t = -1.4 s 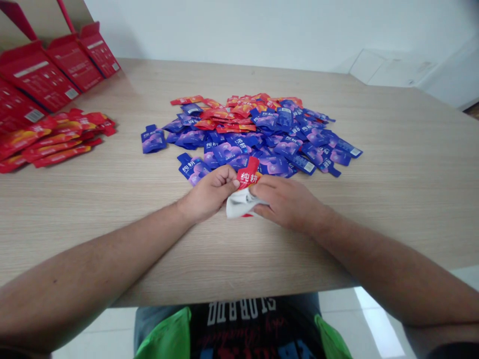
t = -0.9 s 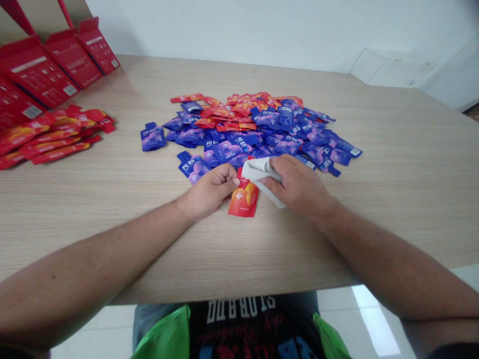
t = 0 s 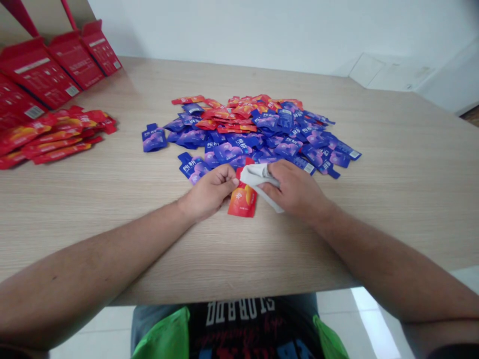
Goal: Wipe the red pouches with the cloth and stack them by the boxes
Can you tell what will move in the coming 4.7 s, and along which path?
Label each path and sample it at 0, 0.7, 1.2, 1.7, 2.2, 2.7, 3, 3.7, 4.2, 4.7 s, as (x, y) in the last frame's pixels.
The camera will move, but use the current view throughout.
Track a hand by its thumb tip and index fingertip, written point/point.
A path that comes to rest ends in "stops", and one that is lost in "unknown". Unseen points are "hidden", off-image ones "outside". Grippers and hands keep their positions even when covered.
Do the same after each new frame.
white cloth: (257, 179) (256, 182) (271, 172) (261, 207) (263, 196) (262, 197) (265, 176) (245, 196) (256, 177) (244, 197)
red pouch: (244, 192) (245, 193) (245, 191) (239, 173) (246, 181) (242, 184) (245, 194) (245, 184) (244, 193) (243, 186)
left hand: (246, 181)/(235, 183) (246, 182)/(236, 184) (246, 181)/(235, 184) (237, 178)/(234, 181) (236, 190)/(246, 187) (239, 180)/(234, 186) (242, 186)/(235, 190) stops
right hand: (260, 185)/(265, 180) (259, 188)/(263, 183) (269, 167)/(274, 165) (258, 203)/(245, 192) (256, 188)/(251, 181) (254, 190)/(251, 184) (266, 180)/(271, 174) (257, 196)/(254, 188) (262, 186)/(261, 178) (256, 198)/(254, 190)

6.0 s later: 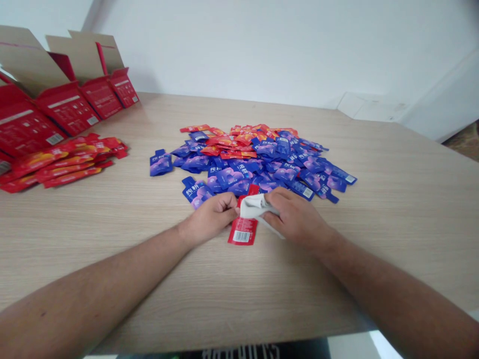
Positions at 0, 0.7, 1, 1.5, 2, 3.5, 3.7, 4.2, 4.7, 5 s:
white cloth: (255, 207) (244, 227) (245, 225) (250, 215) (257, 203) (257, 204) (243, 232) (255, 206) (257, 205) (260, 202)
right hand: (263, 214)/(262, 207) (259, 224)/(256, 216) (259, 224)/(257, 217) (260, 219)/(258, 212) (263, 211)/(263, 205) (263, 212)/(263, 207) (257, 230)/(256, 223) (262, 213)/(262, 207) (262, 212)/(264, 207) (263, 208)/(265, 204)

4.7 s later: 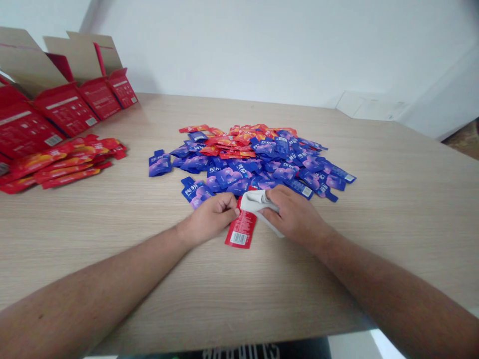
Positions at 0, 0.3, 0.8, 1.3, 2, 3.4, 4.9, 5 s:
white cloth: (257, 203) (260, 201) (252, 210) (244, 226) (239, 242) (251, 211) (254, 208) (243, 232)
right hand: (262, 210)/(264, 206) (263, 207)/(265, 203) (260, 216)/(261, 211) (258, 226)/(257, 221) (254, 237)/(252, 231) (260, 218)/(261, 213) (261, 214)/(263, 209) (257, 229)/(258, 224)

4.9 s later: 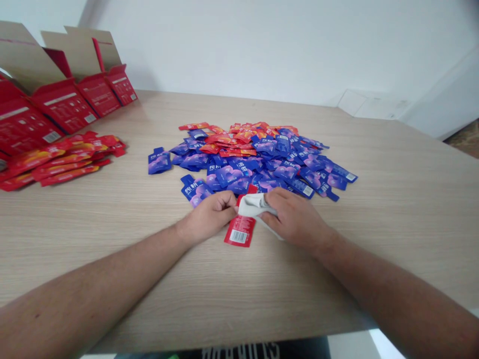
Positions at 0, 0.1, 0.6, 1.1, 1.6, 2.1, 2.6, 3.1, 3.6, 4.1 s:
white cloth: (254, 207) (242, 231) (250, 214) (255, 205) (240, 235) (249, 216) (255, 205) (240, 233) (252, 210) (255, 206)
red pouch: (241, 222) (244, 211) (242, 220) (242, 221) (243, 213) (241, 221) (242, 221) (244, 213) (241, 223) (241, 221)
right hand: (261, 214)/(262, 209) (257, 229)/(257, 224) (259, 219)/(259, 214) (262, 213)/(263, 208) (255, 232)/(256, 227) (259, 222)/(258, 216) (262, 214)/(263, 208) (256, 229)/(258, 224) (260, 219)/(261, 214) (261, 215)/(262, 210)

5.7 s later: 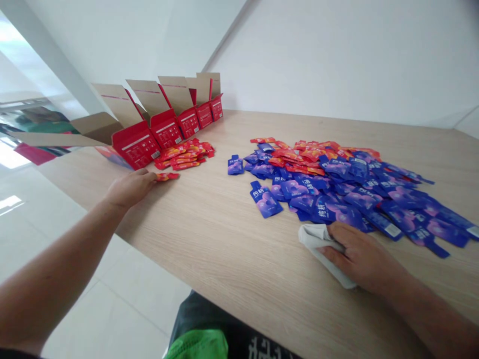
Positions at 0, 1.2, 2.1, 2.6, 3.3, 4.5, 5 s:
white cloth: (322, 249) (310, 241) (308, 237) (299, 250) (309, 281) (326, 292) (333, 281)
red pouch: hidden hidden hidden (326, 217) (307, 232) (280, 199) (305, 243)
bunch of red pouches: (298, 163) (313, 162) (318, 159) (321, 193) (315, 194) stops
left hand: (156, 183)/(157, 183) (309, 175)/(312, 160) (314, 154)/(311, 154) (319, 218)/(334, 207) (287, 227)/(299, 215) (270, 179)/(261, 176) (298, 217)/(295, 212)
right hand: (322, 246)/(325, 246) (314, 244)/(313, 235) (312, 244)/(313, 236) (312, 259)/(312, 250) (319, 288)/(321, 279) (322, 294)/(312, 280) (334, 280)/(314, 265)

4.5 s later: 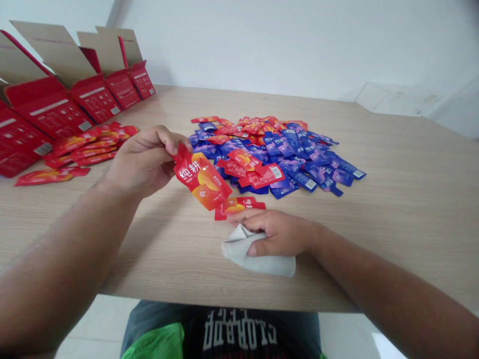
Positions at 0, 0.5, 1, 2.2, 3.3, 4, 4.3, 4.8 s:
white cloth: (253, 253) (255, 242) (257, 218) (253, 229) (259, 194) (260, 192) (245, 210) (254, 198)
red pouch: (202, 178) (232, 216) (245, 189) (240, 203) (245, 214) stops
left hand: (186, 159)/(174, 156) (226, 193)/(222, 189) (242, 184)/(237, 189) (240, 195)/(232, 201) (245, 200)/(237, 205) (243, 198)/(236, 203) stops
right hand: (248, 256)/(243, 247) (251, 242)/(243, 233) (249, 208)/(245, 202) (242, 220)/(241, 216) (260, 206)/(260, 199) (261, 204)/(262, 200) (257, 214)/(256, 209) (259, 209)/(258, 205)

